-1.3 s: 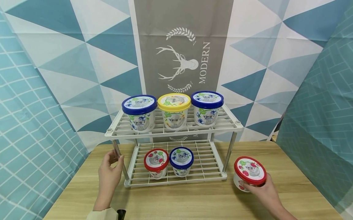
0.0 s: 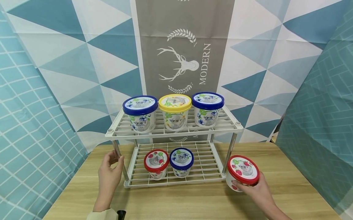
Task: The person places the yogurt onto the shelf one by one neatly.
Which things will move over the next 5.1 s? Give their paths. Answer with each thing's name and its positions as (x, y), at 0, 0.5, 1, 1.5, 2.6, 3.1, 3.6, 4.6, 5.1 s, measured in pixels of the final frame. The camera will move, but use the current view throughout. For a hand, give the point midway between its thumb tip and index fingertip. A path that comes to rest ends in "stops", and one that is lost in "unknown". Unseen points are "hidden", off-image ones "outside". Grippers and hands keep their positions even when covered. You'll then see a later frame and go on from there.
yogurt tub with red lid: (242, 174) (238, 173) (234, 173) (231, 173) (221, 170) (216, 168) (215, 168) (211, 166) (210, 165)
right hand: (241, 175) (238, 176) (233, 176) (230, 175) (219, 173) (215, 170) (214, 170) (210, 168) (209, 167)

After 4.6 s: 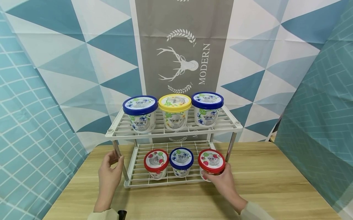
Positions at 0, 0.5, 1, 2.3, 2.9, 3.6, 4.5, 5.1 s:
right hand: (210, 168) (209, 167) (207, 164) (205, 164) stops

